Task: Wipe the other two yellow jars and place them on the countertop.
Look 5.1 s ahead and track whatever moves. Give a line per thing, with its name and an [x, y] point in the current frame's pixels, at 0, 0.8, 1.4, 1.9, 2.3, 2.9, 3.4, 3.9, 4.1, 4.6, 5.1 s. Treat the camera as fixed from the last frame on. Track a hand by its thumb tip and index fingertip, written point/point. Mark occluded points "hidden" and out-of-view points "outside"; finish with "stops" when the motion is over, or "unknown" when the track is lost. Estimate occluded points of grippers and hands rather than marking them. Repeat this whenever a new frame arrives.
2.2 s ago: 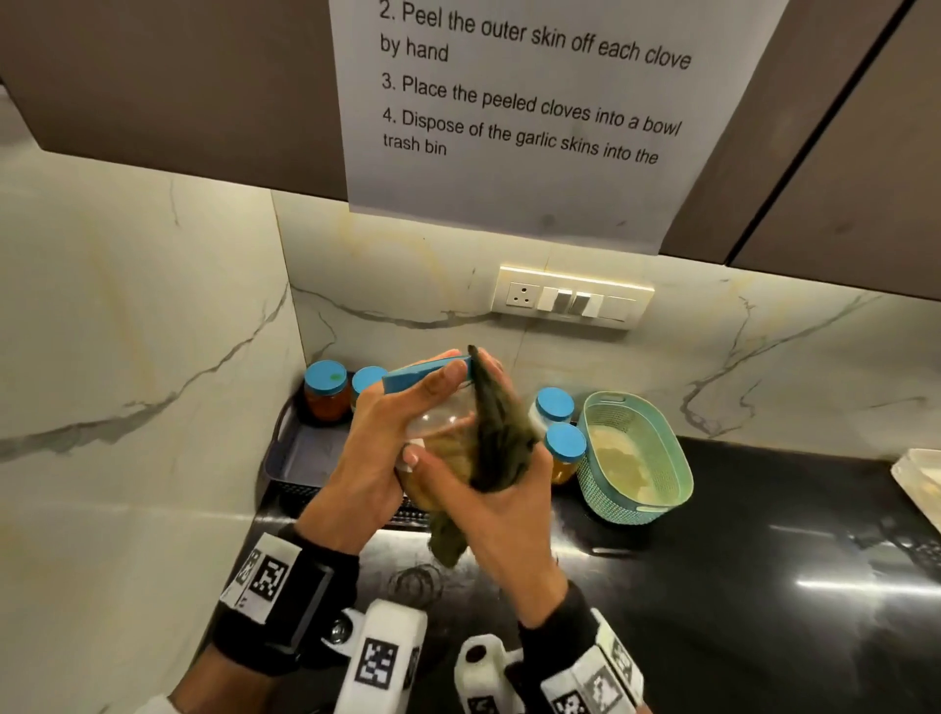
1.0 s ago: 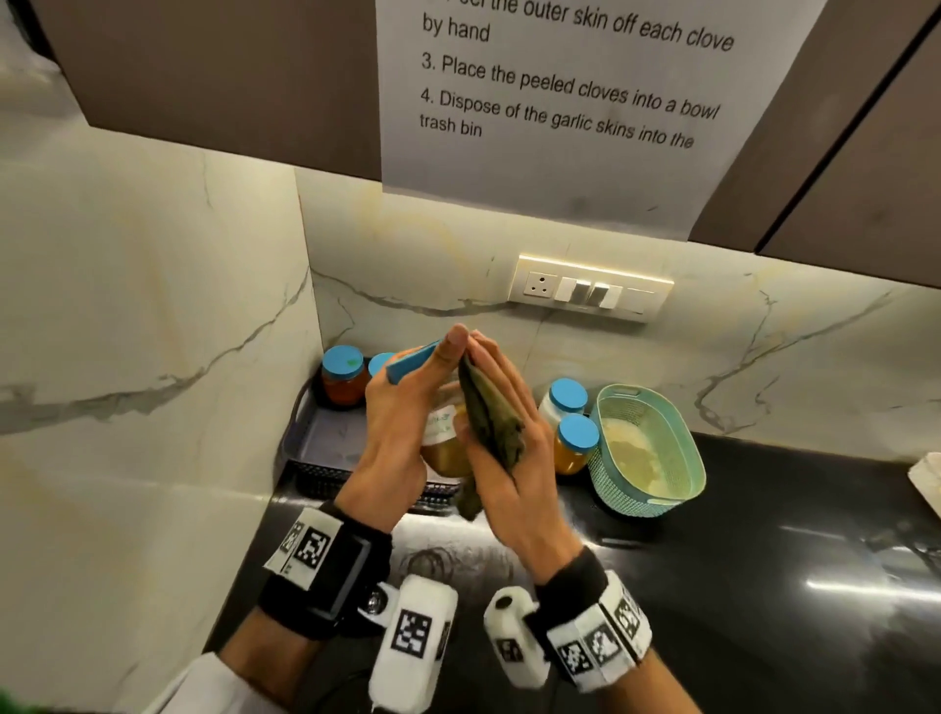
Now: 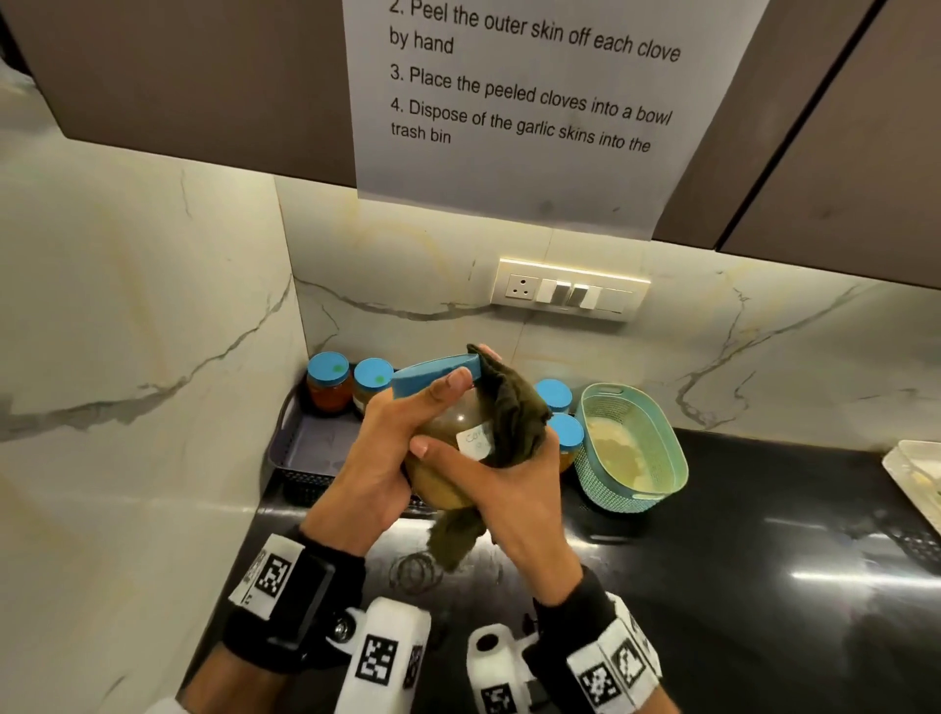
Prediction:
yellow powder jar with blue lid: [448, 431] [425, 432] [462, 428] [449, 428] [437, 426] [457, 434] [436, 428] [437, 422] [437, 418] [460, 422] [458, 413]
dark green cloth: [509, 431] [465, 446] [500, 493] [506, 425] [486, 433] [488, 514] [486, 429] [488, 425] [491, 424] [493, 501] [516, 416]
left hand: [471, 387]/[470, 371] [448, 384]/[458, 372] [476, 375]/[484, 371] [476, 381]/[457, 362] [467, 372]/[453, 362] [457, 369]/[471, 375] [455, 364]/[453, 365] [459, 352]/[455, 358] [459, 344]/[460, 356] [467, 368]/[481, 364] [484, 354]/[474, 356]
right hand: [427, 446]/[463, 377] [424, 446]/[471, 363] [482, 431]/[476, 376] [422, 454]/[454, 383] [423, 448]/[479, 366] [472, 444]/[449, 404] [426, 424]/[468, 359] [434, 414]/[472, 351] [422, 420]/[477, 349] [477, 433]/[480, 365] [428, 435]/[460, 369]

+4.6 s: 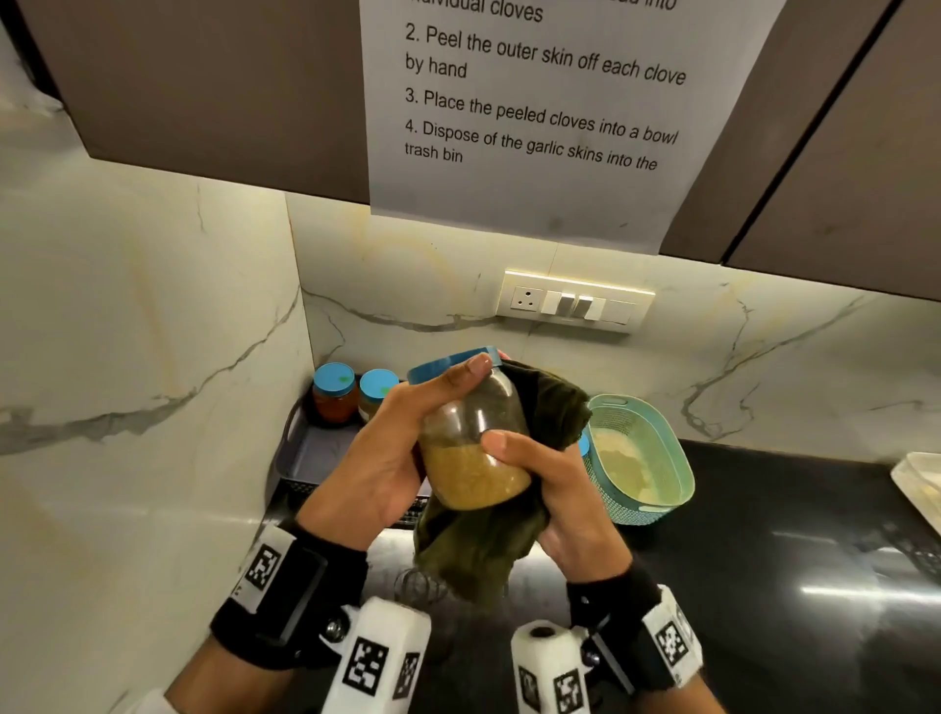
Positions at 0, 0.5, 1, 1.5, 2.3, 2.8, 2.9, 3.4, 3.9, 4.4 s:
yellow powder jar with blue lid: [470, 433] [468, 425] [446, 433] [466, 436] [445, 438] [452, 427] [454, 422] [450, 395] [432, 391] [434, 400]
dark green cloth: [503, 512] [525, 427] [490, 457] [531, 443] [495, 456] [512, 443] [508, 450] [504, 409] [486, 430] [478, 479]
left hand: [478, 380]/[490, 376] [495, 366]/[483, 367] [476, 357]/[486, 374] [492, 374]/[495, 377] [453, 362]/[468, 374] [475, 370]/[483, 378] [480, 367]/[487, 367] [466, 337]/[460, 344] [453, 335]/[439, 340] [438, 339]/[439, 326]
right hand: [488, 444]/[489, 376] [439, 446]/[471, 380] [433, 470]/[474, 388] [456, 454]/[498, 373] [435, 464]/[477, 381] [441, 449]/[491, 366] [445, 437]/[494, 361] [431, 421]/[481, 342] [464, 425]/[462, 365] [460, 393]/[452, 363]

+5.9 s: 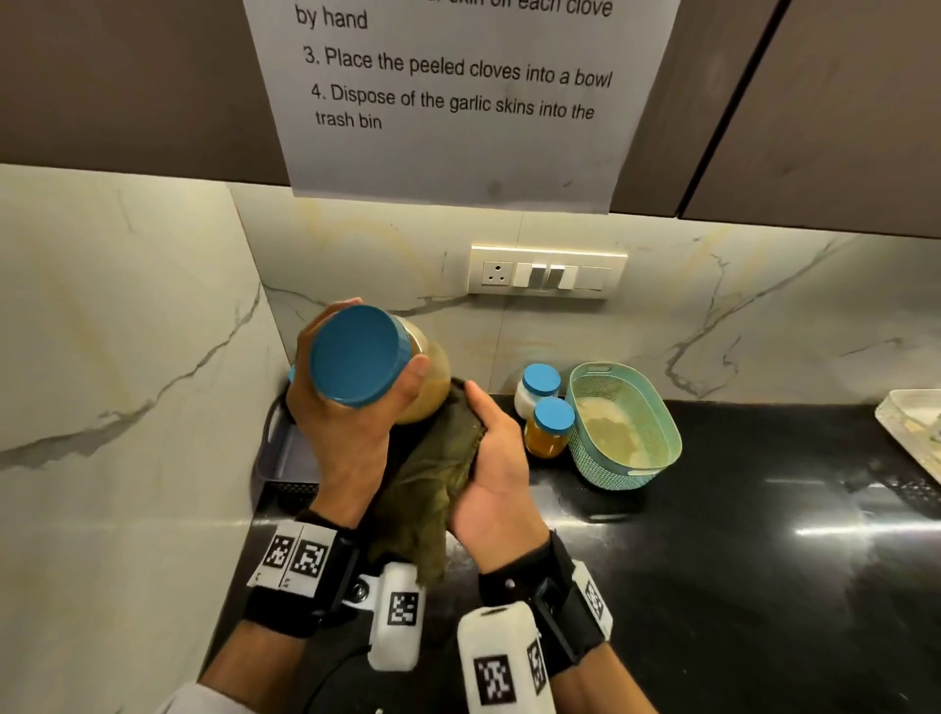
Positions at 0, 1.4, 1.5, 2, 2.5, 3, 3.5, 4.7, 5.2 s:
yellow powder jar with blue lid: [382, 365] [481, 433] [499, 437] [555, 474] [565, 463] stops
brownish-yellow powder jar with blue lid: [356, 383] [356, 383] [356, 383] [356, 383] [356, 383] [356, 383] [361, 386] [408, 517] [399, 540]
dark green cloth: [426, 478] [501, 548] [531, 557] [644, 543] [632, 512] [575, 480] [437, 440] [445, 472] [406, 531]
left hand: [418, 362]/[346, 322] [516, 437]/[472, 385] [533, 444]/[487, 391] [593, 484]/[550, 448] [594, 474]/[555, 453] [544, 475]/[514, 447] [375, 415]/[346, 379] [420, 536]/[395, 469] [423, 554]/[408, 499]
right hand: [458, 385]/[416, 378] [519, 443]/[478, 445] [550, 455]/[513, 458] [662, 477]/[641, 478] [631, 481]/[623, 473] [575, 455]/[574, 455] [430, 407]/[432, 415] [444, 482]/[425, 450] [418, 557]/[398, 512]

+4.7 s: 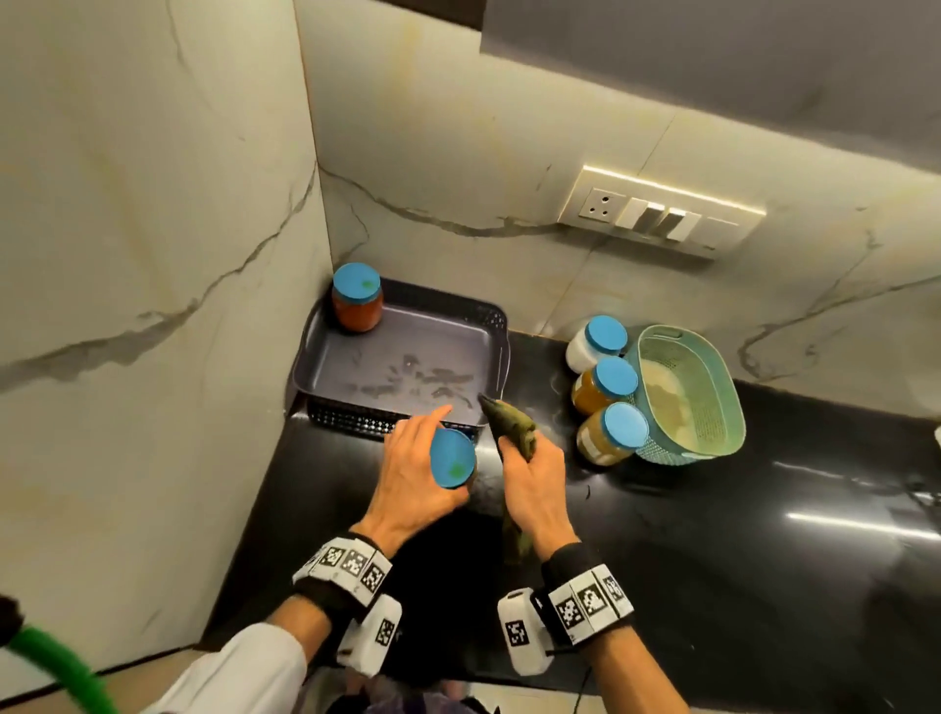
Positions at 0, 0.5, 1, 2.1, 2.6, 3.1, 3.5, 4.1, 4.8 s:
brownish-yellow powder jar with blue lid: [451, 459] [435, 477] [453, 463] [450, 475] [446, 477] [485, 452] [488, 420] [499, 393] [517, 386]
dark green cloth: [510, 431] [452, 477] [453, 488] [443, 534] [503, 501] [545, 439] [551, 434] [567, 429] [593, 422]
left hand: [468, 487]/[449, 411] [465, 502]/[453, 442] [446, 475]/[444, 449] [448, 476]/[449, 452] [470, 498]/[453, 446] [496, 459]/[511, 415] [500, 423]/[512, 368] [537, 384]/[544, 338] [555, 346]/[558, 333]
right hand: [505, 440]/[493, 403] [462, 507]/[444, 454] [443, 526]/[425, 464] [446, 572]/[429, 496] [518, 484]/[514, 474] [531, 456]/[504, 428] [545, 422]/[519, 408] [555, 452]/[552, 354] [572, 440]/[587, 342]

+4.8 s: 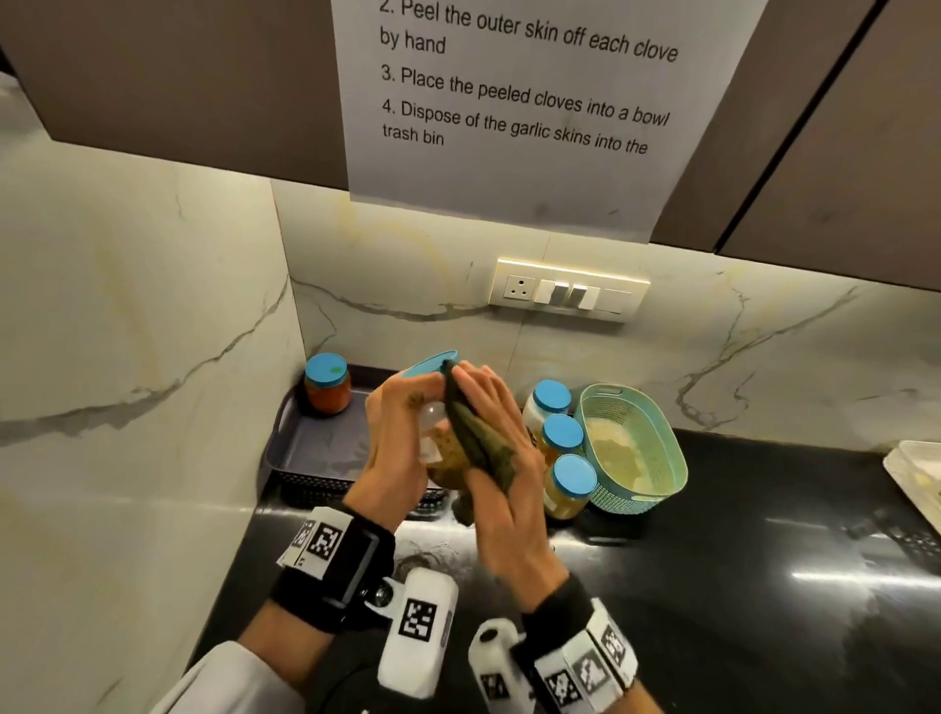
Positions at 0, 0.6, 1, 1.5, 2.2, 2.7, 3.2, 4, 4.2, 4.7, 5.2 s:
brownish-yellow powder jar with blue lid: [438, 427] [468, 418] [457, 411] [449, 409] [451, 411] [462, 441] [444, 428] [435, 415] [460, 406] [439, 413] [437, 405]
dark green cloth: [479, 437] [532, 426] [514, 429] [504, 408] [504, 416] [526, 437] [498, 412] [476, 421] [522, 417] [486, 421] [485, 398]
left hand: [445, 382]/[458, 377] [478, 395]/[488, 360] [475, 377]/[487, 350] [457, 388]/[467, 352] [468, 373]/[462, 349] [455, 401]/[473, 368] [459, 372]/[464, 358] [455, 325]/[460, 339] [451, 352]/[463, 357] [452, 380]/[469, 362] [440, 357]/[451, 346]
right hand: [466, 454]/[467, 376] [451, 454]/[486, 380] [447, 435]/[492, 364] [436, 431]/[482, 344] [438, 437]/[493, 353] [455, 463]/[480, 381] [425, 438]/[453, 372] [419, 435]/[479, 350] [461, 421]/[487, 353] [425, 439]/[472, 350] [416, 427]/[460, 343]

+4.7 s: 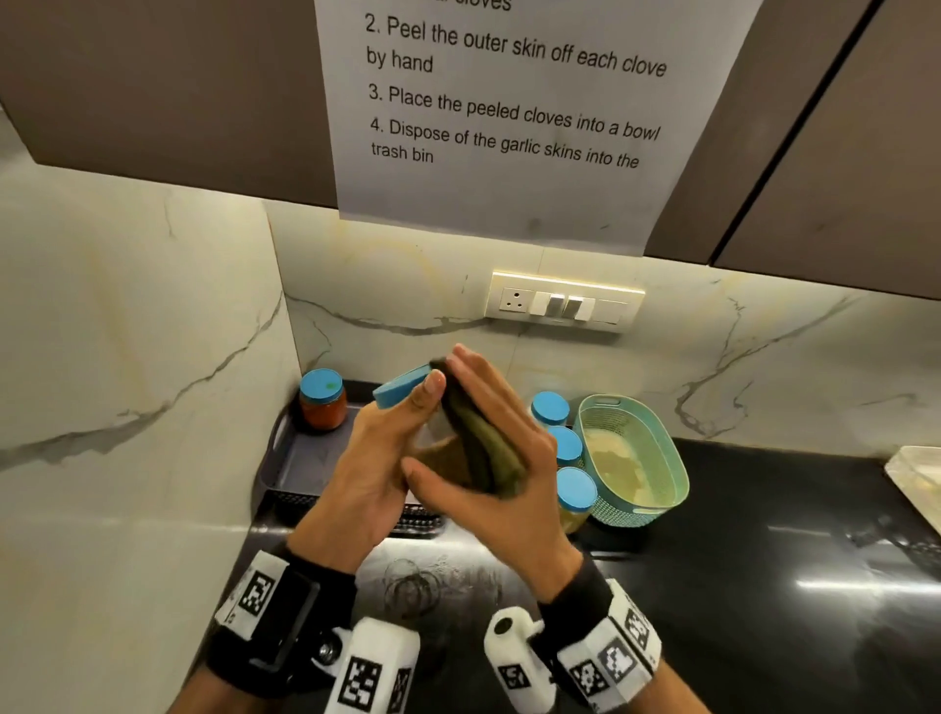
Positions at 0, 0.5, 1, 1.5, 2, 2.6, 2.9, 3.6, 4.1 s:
brownish-yellow powder jar with blue lid: [434, 431] [433, 422] [430, 418] [447, 413] [443, 416] [420, 432] [412, 434] [432, 436] [441, 439]
dark green cloth: [482, 439] [481, 415] [477, 443] [495, 435] [502, 435] [464, 451] [456, 445] [483, 459] [485, 432]
left hand: [445, 399]/[464, 378] [434, 375]/[446, 362] [440, 358]/[458, 355] [465, 364]/[456, 354] [456, 404]/[450, 350] [439, 377]/[451, 363] [445, 366]/[452, 366] [451, 390]/[456, 375] [467, 400]/[456, 378]
right hand: [420, 458]/[467, 367] [411, 445]/[455, 358] [422, 463]/[474, 372] [425, 462]/[470, 379] [418, 470]/[471, 371] [411, 454]/[460, 359] [399, 468]/[458, 368] [418, 470]/[468, 370] [418, 467]/[465, 365]

